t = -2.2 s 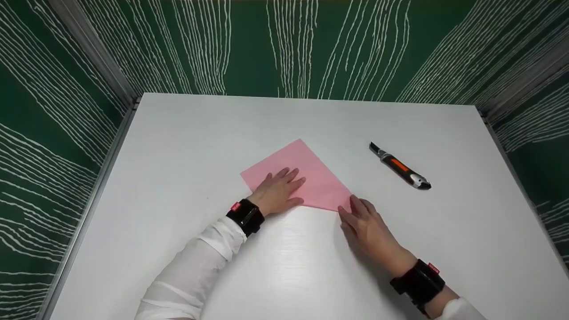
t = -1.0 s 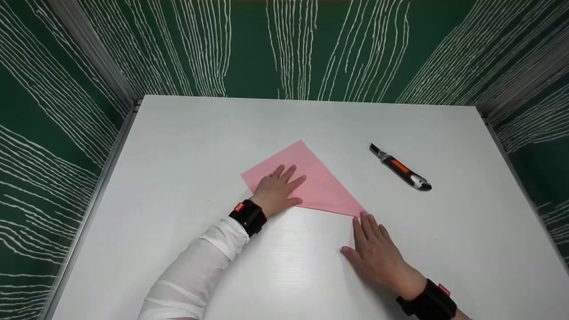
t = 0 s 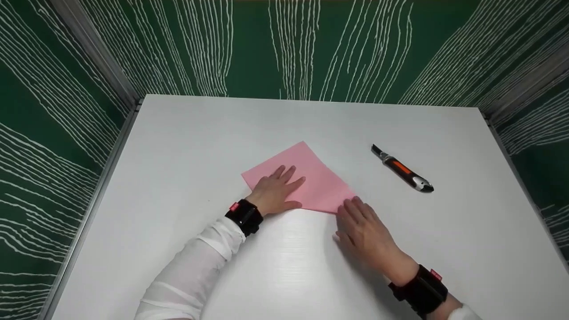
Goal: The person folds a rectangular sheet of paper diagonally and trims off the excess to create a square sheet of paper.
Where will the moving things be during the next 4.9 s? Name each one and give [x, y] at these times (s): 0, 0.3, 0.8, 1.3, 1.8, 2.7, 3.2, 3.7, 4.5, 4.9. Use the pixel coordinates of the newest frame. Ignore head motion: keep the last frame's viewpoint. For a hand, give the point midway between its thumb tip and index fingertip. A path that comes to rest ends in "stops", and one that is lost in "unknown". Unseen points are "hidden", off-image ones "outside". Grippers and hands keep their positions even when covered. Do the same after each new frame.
pink sheet of paper: [307, 182] [307, 183] [305, 182] [304, 183] [304, 183] [306, 181] [315, 180] [320, 182] [331, 189] [333, 192]
left hand: [314, 189] [314, 189] [302, 190] [282, 188] [277, 185] [278, 173] [289, 182] [292, 181] [295, 172] [295, 173]
right hand: [351, 219] [338, 219] [350, 223] [367, 228] [379, 232] [372, 210] [360, 187] [358, 167] [359, 171] [363, 176]

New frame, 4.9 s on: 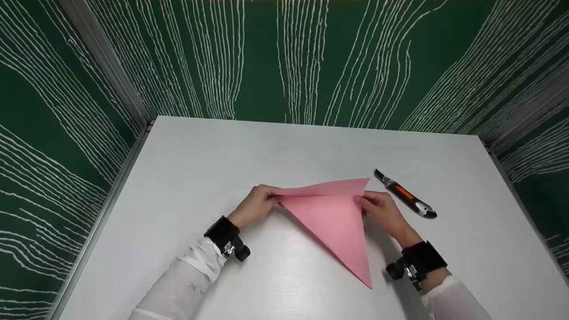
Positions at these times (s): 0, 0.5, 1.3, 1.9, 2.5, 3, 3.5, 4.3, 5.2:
left hand: [298, 196] [300, 188] [296, 186] [301, 185] [306, 185] [304, 185] [303, 187] [329, 189] [323, 196]
right hand: [366, 200] [366, 194] [373, 188] [362, 184] [357, 187] [359, 191] [361, 189] [350, 193] [357, 186]

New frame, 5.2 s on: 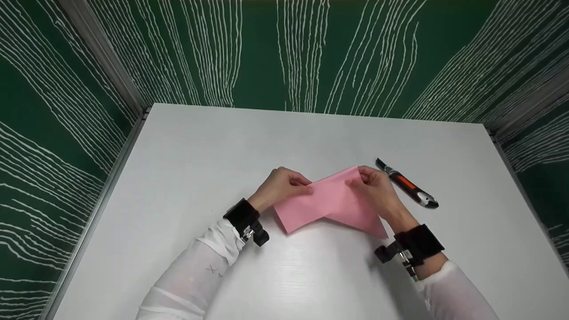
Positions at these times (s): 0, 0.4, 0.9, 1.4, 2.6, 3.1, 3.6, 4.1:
pink sheet of paper: [331, 202] [344, 196] [344, 197] [341, 199] [329, 205] stops
left hand: [324, 186] [308, 186] [303, 185] [301, 186] [338, 188] stops
right hand: [359, 176] [372, 169] [371, 172] [370, 175] [355, 179] [357, 181] [358, 184] [360, 185]

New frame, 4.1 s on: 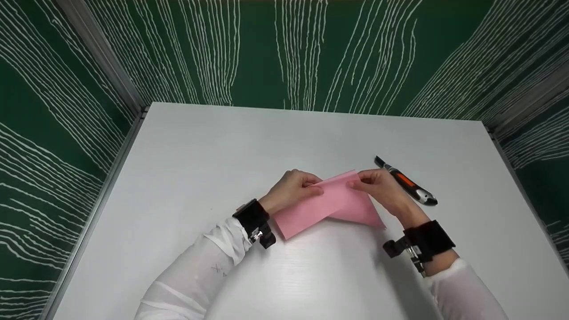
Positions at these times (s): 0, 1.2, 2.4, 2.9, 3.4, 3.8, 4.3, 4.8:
pink sheet of paper: [329, 203] [329, 202] [331, 203] [331, 204] [331, 207] [331, 207] [330, 205] [344, 196]
right hand: [359, 183] [357, 182] [356, 176] [355, 177] [356, 176] [356, 177] [350, 179] [372, 174]

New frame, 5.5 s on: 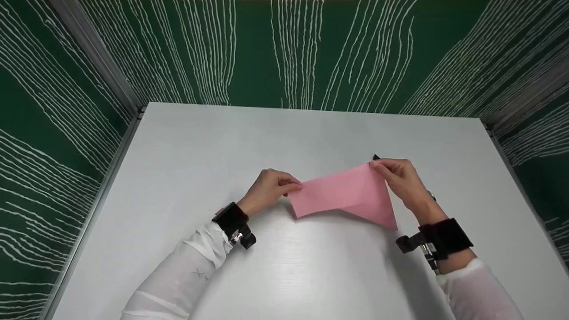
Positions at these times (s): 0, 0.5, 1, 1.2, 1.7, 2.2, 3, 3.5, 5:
pink sheet of paper: [347, 194] [350, 193] [349, 195] [349, 195] [346, 191] [343, 191] [337, 189] [328, 179] [317, 186]
black and orange utility knife: [377, 158] [377, 158] [377, 158] [377, 158] [377, 158] [377, 158] [377, 158] [377, 158] [404, 180]
left hand: [314, 187] [312, 187] [311, 187] [311, 186] [306, 179] [303, 173] [295, 160] [321, 187] [335, 209]
right hand: [379, 164] [383, 164] [384, 165] [384, 165] [384, 166] [382, 166] [378, 170] [370, 174] [413, 178]

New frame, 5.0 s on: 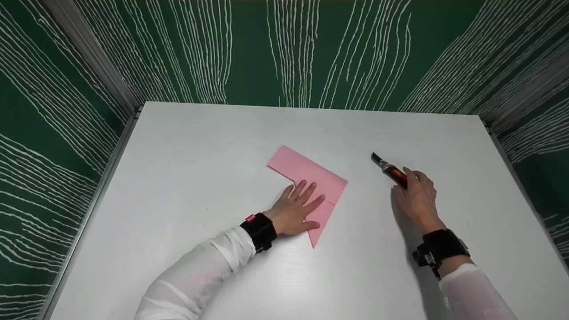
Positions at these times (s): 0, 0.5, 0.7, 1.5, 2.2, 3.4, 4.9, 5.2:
black and orange utility knife: [402, 178] [398, 184] [393, 186] [392, 201] [372, 200] [373, 201] [374, 196] [374, 193]
left hand: [333, 208] [333, 208] [332, 211] [334, 206] [335, 206] [341, 209] [346, 215] unknown
right hand: [412, 176] [408, 184] [405, 186] [399, 202] [378, 202] [379, 199] [381, 194] [381, 192]

